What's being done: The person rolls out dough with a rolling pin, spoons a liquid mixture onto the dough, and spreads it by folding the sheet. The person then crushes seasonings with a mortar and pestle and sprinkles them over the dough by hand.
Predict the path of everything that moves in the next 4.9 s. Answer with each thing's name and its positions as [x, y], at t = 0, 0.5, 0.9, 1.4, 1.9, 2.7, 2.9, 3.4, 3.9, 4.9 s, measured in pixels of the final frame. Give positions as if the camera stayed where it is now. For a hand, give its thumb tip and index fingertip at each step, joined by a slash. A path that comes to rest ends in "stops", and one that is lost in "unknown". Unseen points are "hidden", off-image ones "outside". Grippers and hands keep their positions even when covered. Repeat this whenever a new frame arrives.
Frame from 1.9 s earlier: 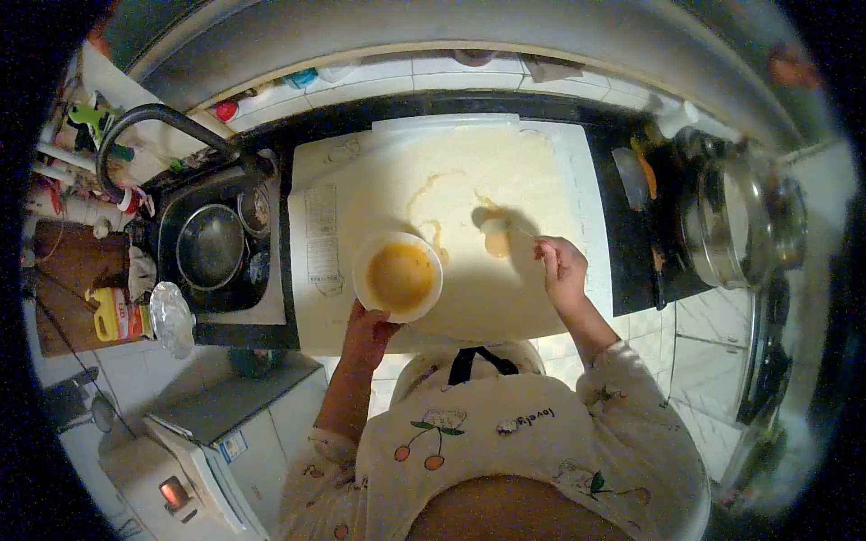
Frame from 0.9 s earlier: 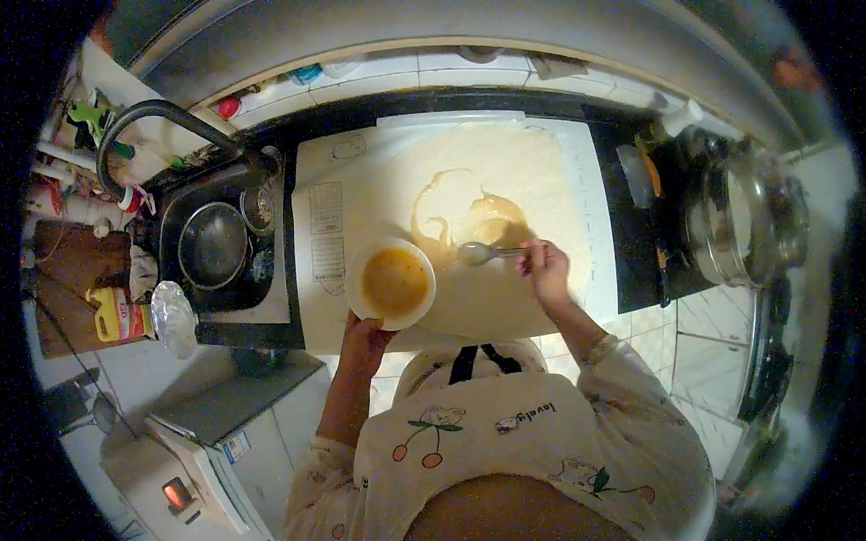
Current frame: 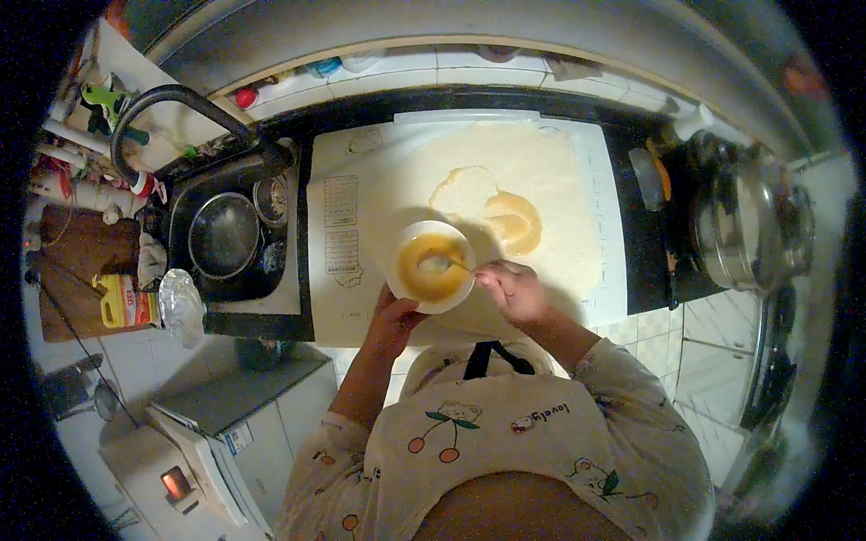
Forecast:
white bowl of yellow mixture: [430, 266] [437, 265] [412, 276] [414, 272] [446, 257] [457, 259] [455, 260] [452, 271] [452, 268] [659, 269]
metal spoon: [457, 266] [483, 241] [529, 217] [529, 217] [506, 227] [500, 264] [498, 264] [489, 293] [486, 292] [676, 289]
left hand: [416, 306]/[408, 270] [420, 300]/[413, 267] [401, 316]/[390, 282] [400, 312]/[392, 282] [427, 292]/[421, 261] [434, 296]/[432, 261] [433, 298]/[431, 263] [426, 308]/[427, 271] [440, 318]/[439, 280] [649, 289]/[652, 275]
right hand: [485, 274]/[482, 273] [540, 230]/[523, 234] [563, 220]/[554, 221] [561, 221]/[552, 223] [554, 231]/[543, 232] [534, 236]/[503, 229] [528, 246]/[494, 236] [510, 278]/[482, 245] [558, 315]/[549, 300] [682, 405]/[676, 402]

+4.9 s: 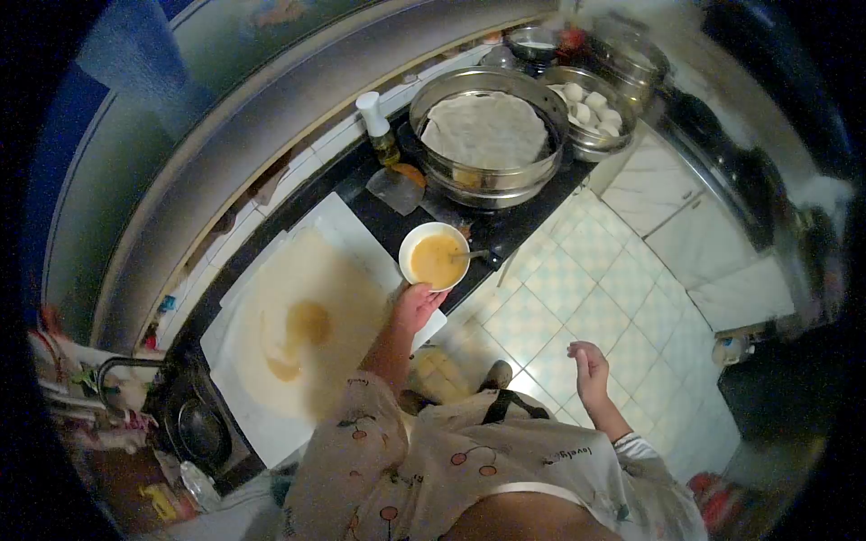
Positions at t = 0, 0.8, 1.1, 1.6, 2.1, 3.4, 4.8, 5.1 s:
rolled-out dough sheet: [300, 325] [300, 325] [300, 325] [300, 325] [307, 329] [299, 310] [311, 304] [299, 306]
left hand: [428, 286]/[433, 268] [339, 392]/[329, 389] [311, 417]/[294, 406] [306, 416]/[303, 407] [309, 415]/[306, 406] [274, 338]/[251, 322] [262, 304]/[254, 290] [255, 312]/[254, 302]
right hand: [579, 350]/[571, 351] [448, 376]/[448, 372] [362, 382]/[353, 366] [328, 397]/[325, 384] [340, 394]/[340, 388] [307, 316]/[298, 283] [289, 268]/[292, 261] [300, 314]/[297, 308]

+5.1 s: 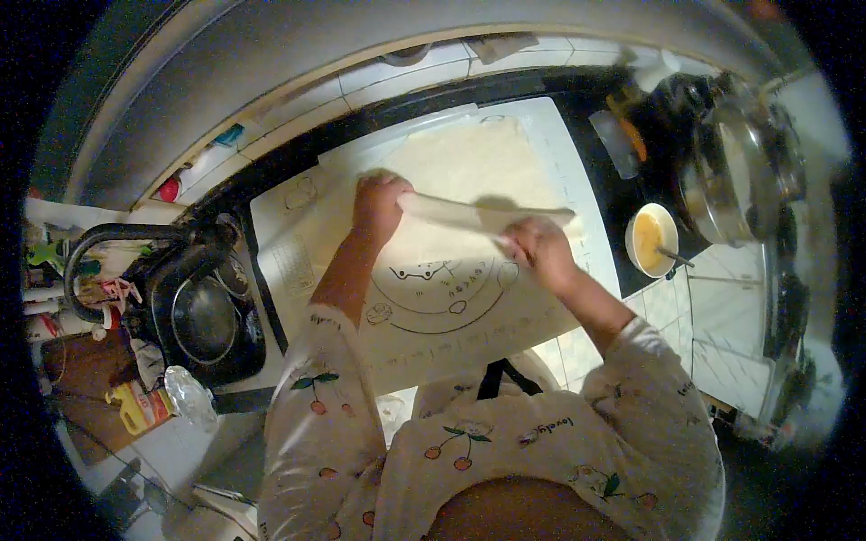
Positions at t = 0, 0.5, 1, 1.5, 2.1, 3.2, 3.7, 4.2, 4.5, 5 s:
rolled-out dough sheet: [449, 210] [449, 255] [450, 225] [444, 228] [445, 226] [454, 251] [455, 252] [486, 246] [500, 234] [498, 238]
left hand: [401, 200]/[408, 186] [417, 368]/[420, 361] [402, 216]/[395, 209] [450, 267]/[423, 221] [519, 278]/[498, 226] [439, 381]/[444, 372] [336, 284]/[322, 281] [440, 272]/[433, 260] [552, 286]/[554, 263] [510, 339]/[510, 295]
right hand: [510, 243]/[508, 232] [537, 355]/[534, 349] [503, 195]/[503, 192] [498, 190]/[497, 181] [499, 193]/[498, 186] [529, 357]/[526, 352] [522, 361]/[522, 353] [536, 367]/[537, 358] [551, 363]/[552, 356] [558, 353]/[560, 345]

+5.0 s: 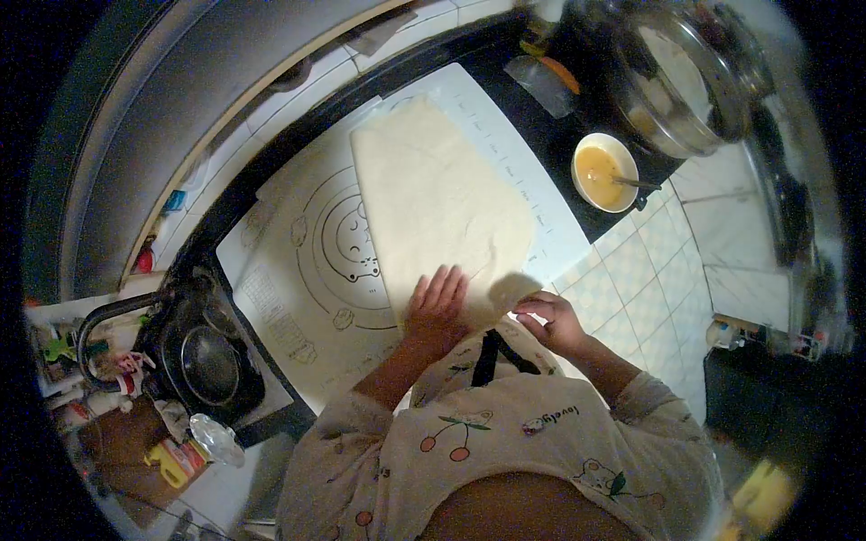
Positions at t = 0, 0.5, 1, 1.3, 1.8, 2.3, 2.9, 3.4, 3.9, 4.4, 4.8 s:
rolled-out dough sheet: [437, 216] [436, 219] [431, 214] [431, 221] [387, 243] [392, 241] [364, 257] [356, 249] [371, 244] [404, 240] [389, 235]
left hand: [470, 315]/[456, 271] [444, 323]/[418, 285] [461, 245]/[456, 243] [413, 246]/[415, 253] [277, 310]/[282, 311] [274, 298]/[278, 298] [278, 319]/[283, 313] [402, 224]/[379, 184] [336, 208]/[313, 184] [328, 314]/[322, 299] [322, 278]/[314, 265]
right hand: [519, 318]/[519, 310] [498, 259]/[501, 252] [473, 253]/[481, 251] [441, 280]/[439, 271] [519, 229]/[520, 214] [516, 221]/[525, 221] [356, 295]/[363, 287] [371, 300]/[368, 293] [403, 269]/[403, 265] [551, 213]/[550, 217] [533, 205]/[537, 189]

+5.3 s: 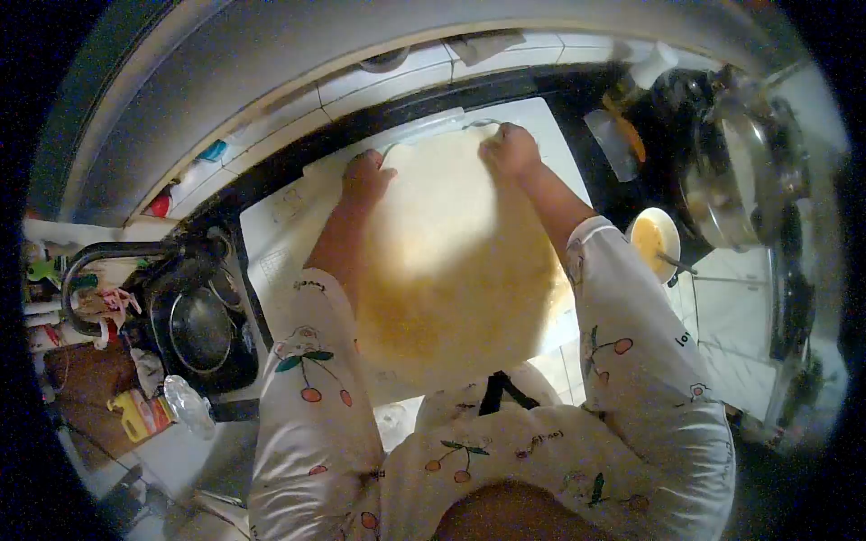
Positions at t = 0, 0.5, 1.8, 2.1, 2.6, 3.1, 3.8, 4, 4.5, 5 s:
rolled-out dough sheet: [447, 257] [444, 296] [451, 299] [455, 294] [454, 301] [446, 303] [459, 245] [456, 241] [440, 244] [435, 258]
left hand: [392, 172]/[378, 160] [402, 339]/[399, 329] [514, 318]/[537, 283] [529, 309]/[547, 277] [470, 323]/[465, 276] [453, 330]/[445, 326] [425, 136]/[422, 128] [428, 128]/[426, 120] [359, 163]/[354, 153] [339, 353]/[328, 346]
right hand: [488, 146]/[496, 135] [542, 334]/[527, 325] [527, 339]/[524, 329] [531, 336]/[522, 328] [533, 310]/[529, 301] [527, 273]/[525, 270] [505, 114]/[508, 117] [495, 108]/[497, 111] [507, 120]/[508, 117] [576, 229]/[583, 214]

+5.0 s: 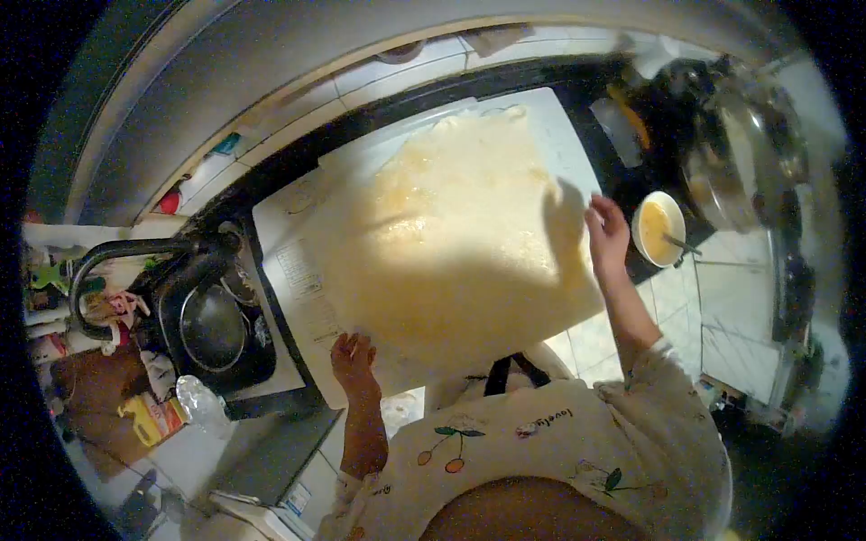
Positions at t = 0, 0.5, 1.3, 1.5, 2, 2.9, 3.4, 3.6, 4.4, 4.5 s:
rolled-out dough sheet: [449, 243] [449, 243] [454, 248] [454, 246] [455, 228] [461, 225] [465, 247] [462, 246] stops
left hand: [361, 341]/[349, 335] [393, 347]/[395, 355] [439, 363]/[441, 374] [448, 369]/[442, 367] [405, 298]/[425, 300] [403, 283]/[420, 283] [430, 382]/[433, 384] [386, 351]/[387, 353] [353, 206]/[345, 204] [357, 205]/[349, 202]
right hand: [588, 212]/[594, 198] [557, 317]/[553, 314] [549, 321]/[549, 326] [541, 323]/[544, 329] [532, 270]/[527, 274] [540, 248]/[532, 252] [565, 335]/[561, 340] [561, 335]/[558, 337] [565, 343]/[563, 339] [564, 342]/[562, 338]

